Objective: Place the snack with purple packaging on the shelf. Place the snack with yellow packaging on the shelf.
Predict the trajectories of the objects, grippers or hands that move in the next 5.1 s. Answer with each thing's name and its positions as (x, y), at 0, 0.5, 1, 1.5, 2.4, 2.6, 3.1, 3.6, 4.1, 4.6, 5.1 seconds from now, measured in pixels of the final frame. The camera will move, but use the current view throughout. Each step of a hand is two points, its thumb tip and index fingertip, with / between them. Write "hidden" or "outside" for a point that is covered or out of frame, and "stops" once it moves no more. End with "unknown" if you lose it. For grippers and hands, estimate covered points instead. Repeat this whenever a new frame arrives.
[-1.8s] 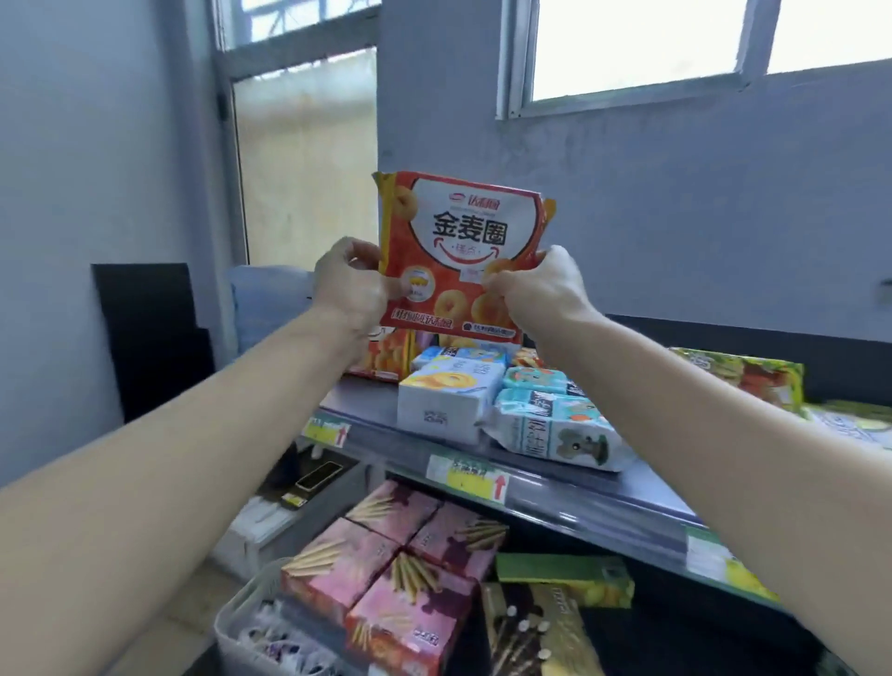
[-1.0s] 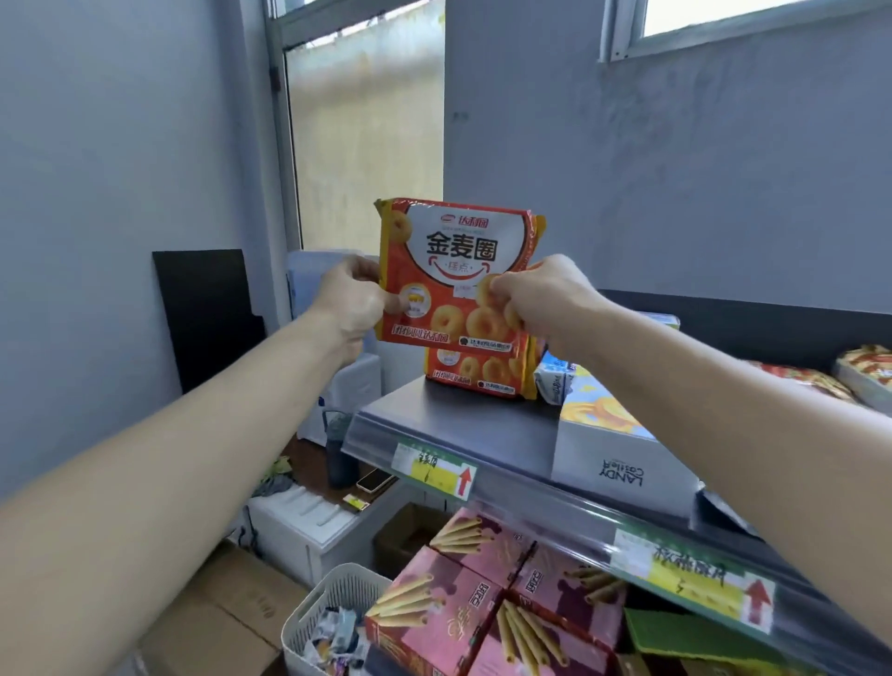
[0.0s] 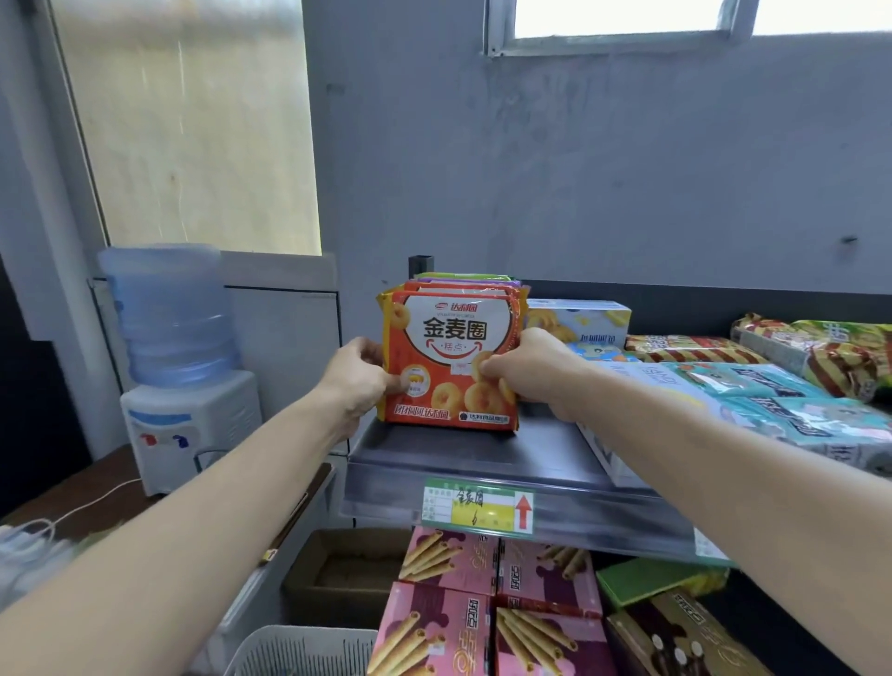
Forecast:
green-yellow striped finger-biscuit pack: (843, 333) (843, 333) (843, 333) (843, 333) (843, 333) (843, 333) (861, 358) (852, 358) outside outside outside
left hand: (412, 382)/(393, 360) (486, 293)/(477, 261) outside outside outside outside outside/(884, 380) outside/(887, 368) outside outside outside
right hand: (483, 361)/(481, 360) (557, 319)/(562, 302) outside outside outside outside outside outside/(878, 340) outside outside outside

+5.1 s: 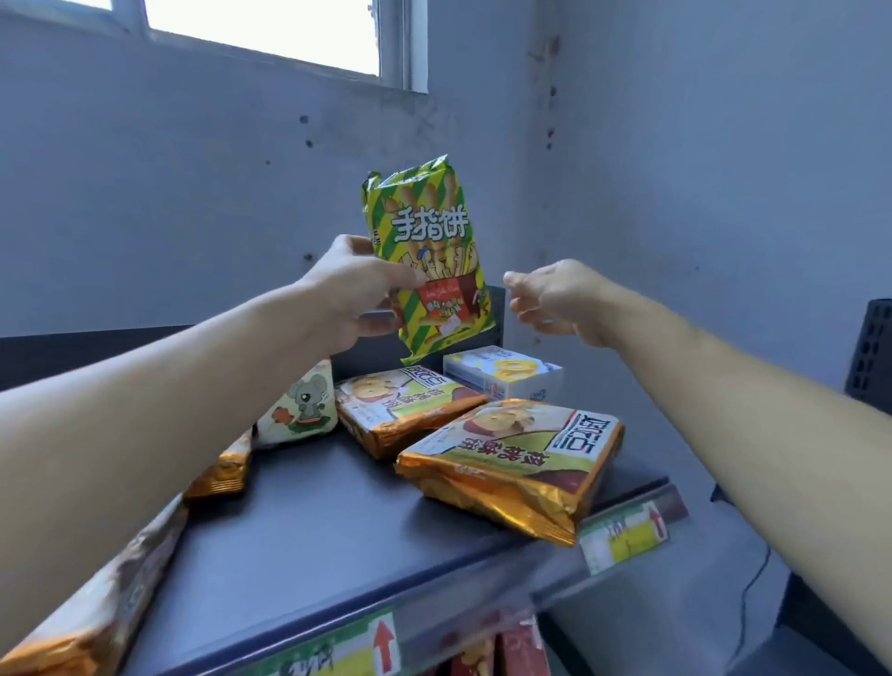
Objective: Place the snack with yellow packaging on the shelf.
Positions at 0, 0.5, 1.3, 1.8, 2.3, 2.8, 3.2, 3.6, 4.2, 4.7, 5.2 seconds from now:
green-yellow striped finger-biscuit pack: (428, 259) (429, 272) (431, 278) (470, 310) (470, 334) (455, 336) stops
orange-yellow walnut biscuit bag: (223, 464) (223, 464) (223, 464) (223, 464) (223, 464) (223, 464) (223, 464) (223, 464) (223, 464) (223, 464) (151, 439)
Landy Castle cookie box: (503, 375) (503, 375) (525, 401) (545, 407) stops
left hand: (426, 276)/(392, 247) (427, 284)/(397, 260) (431, 291)/(402, 270) (466, 319)/(444, 301) (464, 347)/(452, 332) (457, 350)/(446, 344) (451, 331)/(447, 328) (498, 352)/(487, 350) (373, 326)/(371, 316) outside/(5, 426) (58, 464)/(54, 472)
right hand: (500, 272)/(503, 298) (477, 337)/(476, 337) (487, 355)/(485, 363) (513, 334)/(512, 339) (489, 346)/(483, 352) (475, 347)/(472, 354) (499, 329)/(498, 335) (518, 329)/(520, 337) (456, 317)/(460, 323) (194, 401)/(232, 407) (181, 440)/(208, 438)

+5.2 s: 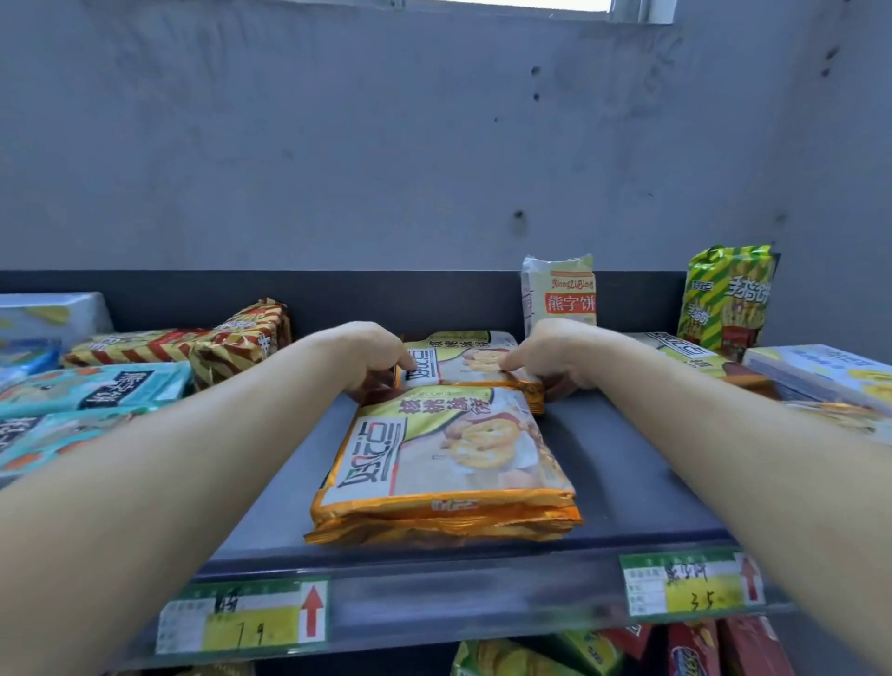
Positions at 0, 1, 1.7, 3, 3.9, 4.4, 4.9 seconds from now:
orange-yellow walnut biscuit bag: (464, 362) (345, 221) (169, 164) outside outside outside outside
Landy Castle cookie box: (49, 323) (49, 323) (49, 323) (49, 323) (27, 325) (87, 328) (126, 329)
red-yellow striped biscuit pack: (132, 348) (132, 348) (132, 348) (132, 348) (132, 348) (212, 355) (255, 359)
left hand: (413, 370)/(406, 375) (269, 199)/(289, 159) (59, 196)/(51, 207) outside outside outside outside
right hand: (499, 367)/(518, 369) (392, 225)/(429, 182) (215, 176)/(230, 170) (41, 299)/(58, 286) (46, 343)/(75, 304) (133, 338)/(156, 303) (190, 340)/(221, 307)

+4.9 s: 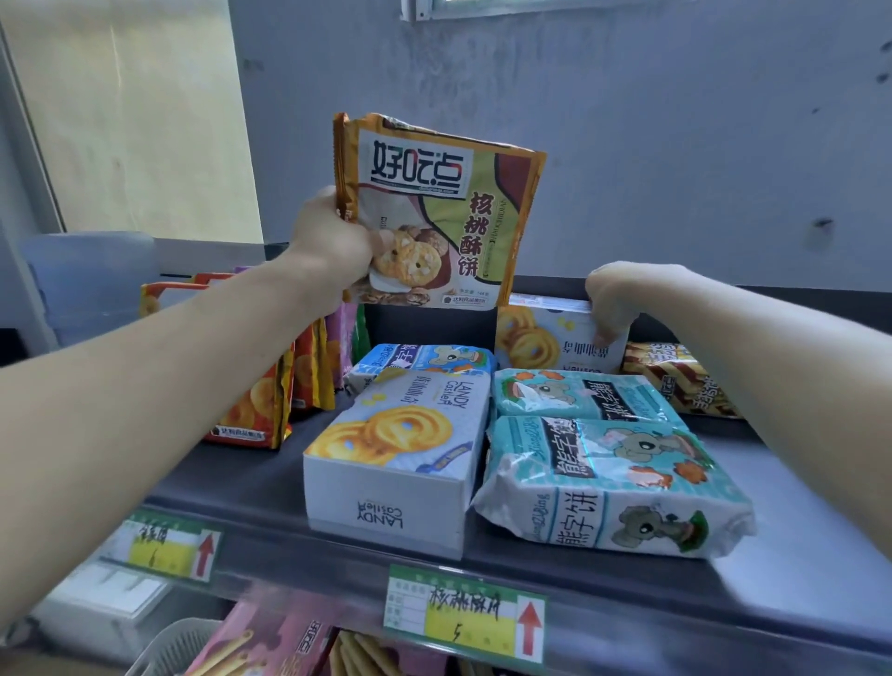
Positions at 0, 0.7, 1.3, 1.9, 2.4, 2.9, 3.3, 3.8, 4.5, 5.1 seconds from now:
orange-yellow walnut biscuit bag: (435, 216) (430, 225) (451, 236) (480, 256) (473, 315) (473, 314) (475, 322) stops
Landy Castle cookie box: (560, 336) (562, 348) (589, 345) stops
blue koala biscuit pack: (421, 362) (421, 362) (421, 362) (421, 362) (421, 362) (421, 362) (421, 362) (421, 362) (422, 264) (504, 231)
red-yellow striped biscuit pack: (683, 379) (713, 380) (740, 380) stops
left hand: (391, 231)/(384, 198) (377, 237)/(371, 204) (406, 248)/(401, 223) (432, 270)/(439, 246) (427, 325)/(423, 318) (435, 313)/(427, 304) (424, 304)/(419, 296) (388, 362)/(381, 355) (381, 195)/(380, 183) (473, 230)/(469, 211)
right hand: (585, 350)/(601, 317) (488, 331)/(498, 311) (527, 317)/(520, 309) (518, 267)/(522, 256) (517, 282)/(536, 273) (536, 262)/(554, 252) (512, 272)/(521, 271) (444, 343)/(465, 345) (419, 289)/(430, 289) (527, 253)/(519, 262)

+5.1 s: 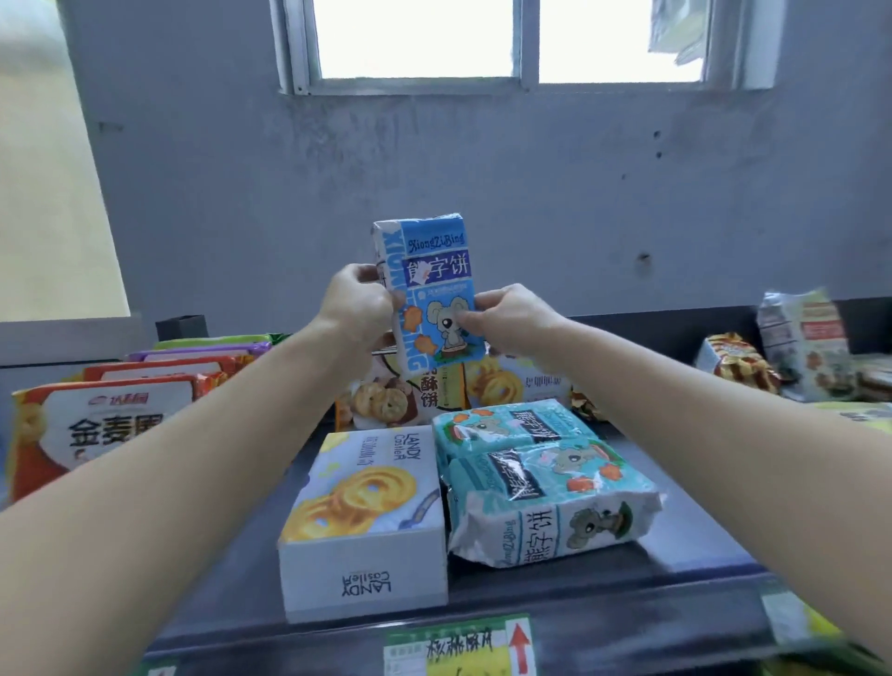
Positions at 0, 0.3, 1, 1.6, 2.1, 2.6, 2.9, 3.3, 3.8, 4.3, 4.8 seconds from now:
blue koala biscuit pack: (429, 293) (516, 284) outside outside outside (853, 327) (851, 363) (854, 363) (845, 352) stops
left hand: (401, 294)/(393, 276) (493, 283)/(495, 267) outside outside outside (851, 320)/(843, 309) (831, 363)/(842, 350) (835, 358)/(837, 351) (841, 359)/(815, 345) (869, 322)/(858, 300) (533, 357)/(559, 342)
right hand: (451, 310)/(445, 317) (554, 306)/(539, 305) outside outside outside outside outside outside outside outside (663, 343)/(652, 345)

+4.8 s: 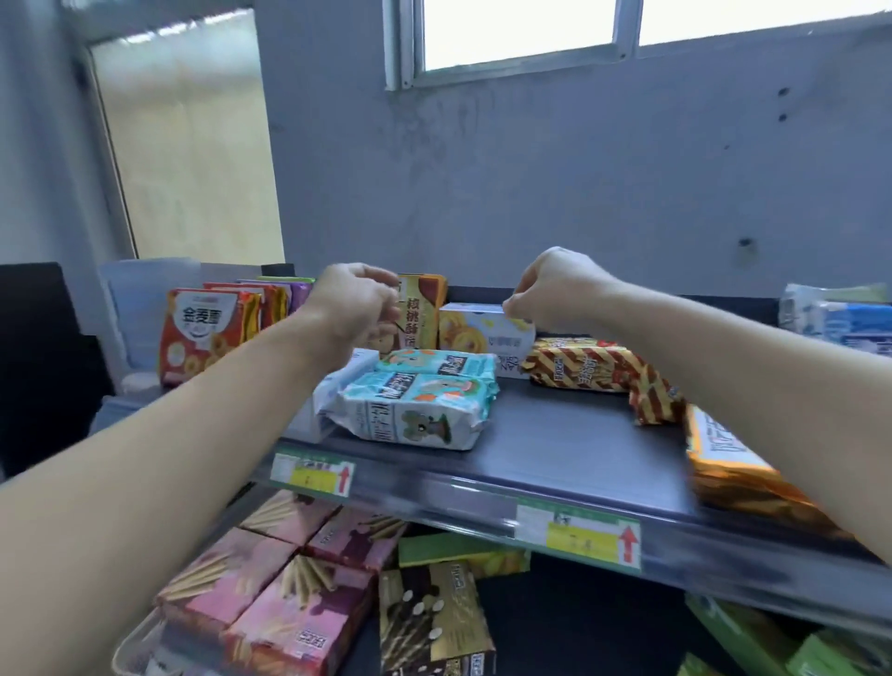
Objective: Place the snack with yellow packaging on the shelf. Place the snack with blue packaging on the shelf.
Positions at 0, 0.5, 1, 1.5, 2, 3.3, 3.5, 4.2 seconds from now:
teal koala biscuit pack: (439, 365) (439, 365) (443, 368) (439, 328) (454, 280) outside outside outside
left hand: (391, 297)/(402, 286) (402, 329)/(405, 324) (440, 349)/(427, 362) (423, 310)/(417, 314) (429, 278)/(420, 283) outside outside (857, 382)/(859, 374)
right hand: (508, 301)/(518, 306) (474, 352)/(489, 356) (472, 372)/(487, 381) (485, 310)/(480, 295) (460, 284)/(465, 281) outside outside outside

